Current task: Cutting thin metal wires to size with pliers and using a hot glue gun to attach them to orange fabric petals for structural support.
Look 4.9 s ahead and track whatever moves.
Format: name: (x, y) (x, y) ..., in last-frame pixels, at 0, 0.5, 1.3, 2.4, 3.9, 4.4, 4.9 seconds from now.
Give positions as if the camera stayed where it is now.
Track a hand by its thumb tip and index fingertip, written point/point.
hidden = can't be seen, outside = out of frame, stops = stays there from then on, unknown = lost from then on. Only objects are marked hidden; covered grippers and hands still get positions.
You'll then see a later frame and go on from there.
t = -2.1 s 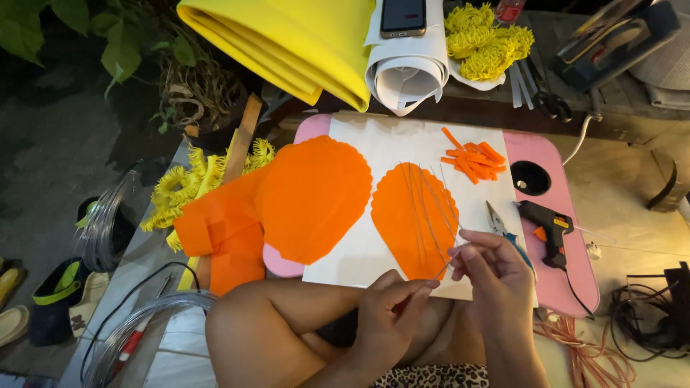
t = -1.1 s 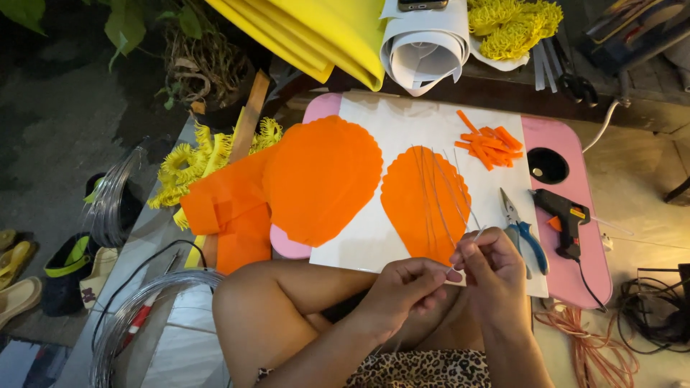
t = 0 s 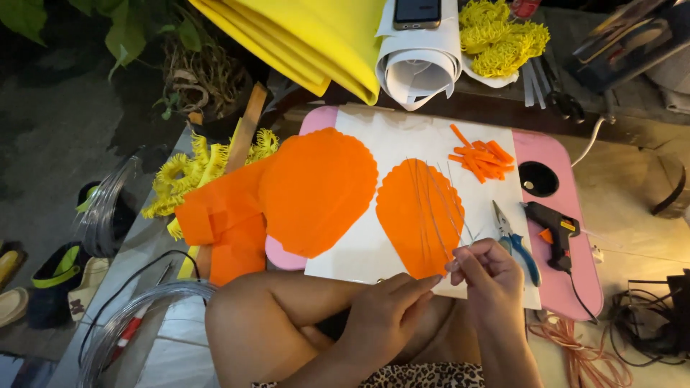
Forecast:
long thin metal wire: (445, 273) (442, 281) (440, 275) (428, 279) (418, 277) (412, 276) (407, 277)
short thin metal wire: (468, 244) (465, 252) (467, 251) (471, 238) (460, 231) (454, 229) (454, 230)
left hand: (423, 307)/(439, 280) (423, 309)/(436, 293) (421, 293)/(434, 286) (405, 303)/(420, 292) (396, 301)/(407, 290) (391, 294)/(401, 287) (388, 298)/(396, 290)
right hand: (465, 256)/(463, 255) (468, 251)/(467, 250) (484, 235)/(478, 234) (466, 244)/(458, 248) (448, 251)/(442, 251) (431, 257)/(425, 260) (431, 258)/(425, 259)

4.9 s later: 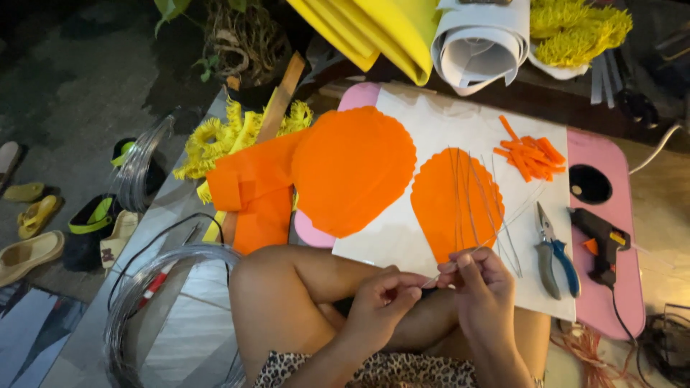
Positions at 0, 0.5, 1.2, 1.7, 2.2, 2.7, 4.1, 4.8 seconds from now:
long thin metal wire: (439, 277) (437, 283) (429, 283) (426, 285) (417, 287) (408, 293) (346, 227) (366, 232)
short thin metal wire: (496, 235) (505, 234) (496, 234) (491, 227) (499, 231) (497, 232) (492, 212) (501, 223)
left hand: (417, 296)/(426, 288) (412, 301)/(421, 296) (414, 296)/(421, 288) (418, 294)/(421, 298) (398, 302)/(404, 298) (394, 306)/(392, 298) (310, 314)/(304, 310) (323, 310)/(316, 309)
right hand: (466, 261)/(459, 261) (471, 261)/(463, 264) (452, 266)/(446, 268) (444, 273)/(439, 273) (454, 262)/(450, 265) (455, 261)/(451, 263) (461, 237)/(463, 219) (536, 246)/(549, 238)

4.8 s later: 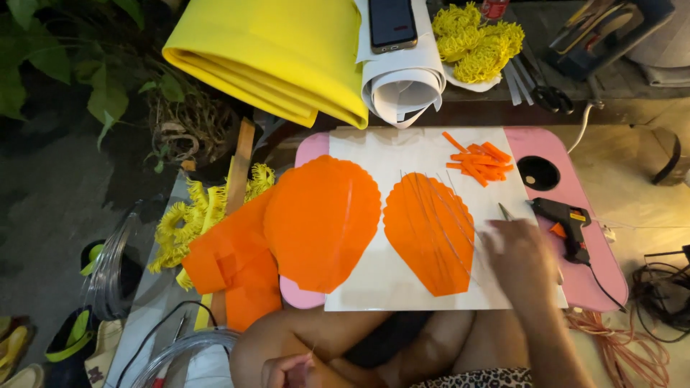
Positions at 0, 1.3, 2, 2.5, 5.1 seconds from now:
blue and grey needle-nose pliers: (511, 219) (387, 334) (377, 320) (383, 335) (407, 367)
long thin metal wire: (335, 269) (358, 304) (364, 311) (374, 317) (426, 254)
left hand: (313, 362)/(306, 363) (356, 318)/(346, 318) (364, 326)/(354, 323) (370, 342)/(362, 338) outside
right hand: (486, 241)/(494, 230) (385, 356)/(370, 325) (373, 339)/(368, 319) (377, 348)/(375, 329) (400, 361)/(406, 352)

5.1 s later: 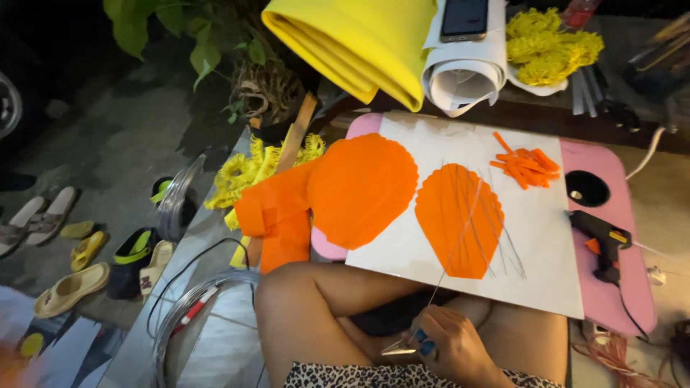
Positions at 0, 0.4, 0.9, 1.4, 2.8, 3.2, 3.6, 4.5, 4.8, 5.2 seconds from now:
blue and grey needle-nose pliers: (416, 346) (436, 349) (426, 354) (427, 363) (553, 240) stops
long thin metal wire: (458, 246) (462, 256) (441, 264) (422, 268) (396, 264) (388, 257) stops
short thin metal wire: (498, 224) (498, 224) (498, 224) (498, 224) (499, 230) (501, 233) (501, 232) (485, 223) stops
left hand: (96, 258)/(107, 241) (397, 227)/(401, 231) (435, 280)/(439, 283) (420, 280)/(427, 284) (395, 296)/(401, 293) (388, 293)/(392, 289) stops
right hand: (411, 339)/(419, 333) (431, 346)/(441, 337) (425, 360)/(427, 346) (438, 375)/(415, 341) (498, 200)/(509, 198) (505, 197)/(505, 199) (507, 197)/(508, 198) (477, 210)/(479, 207) (476, 215)/(473, 207) (473, 212)/(473, 206)

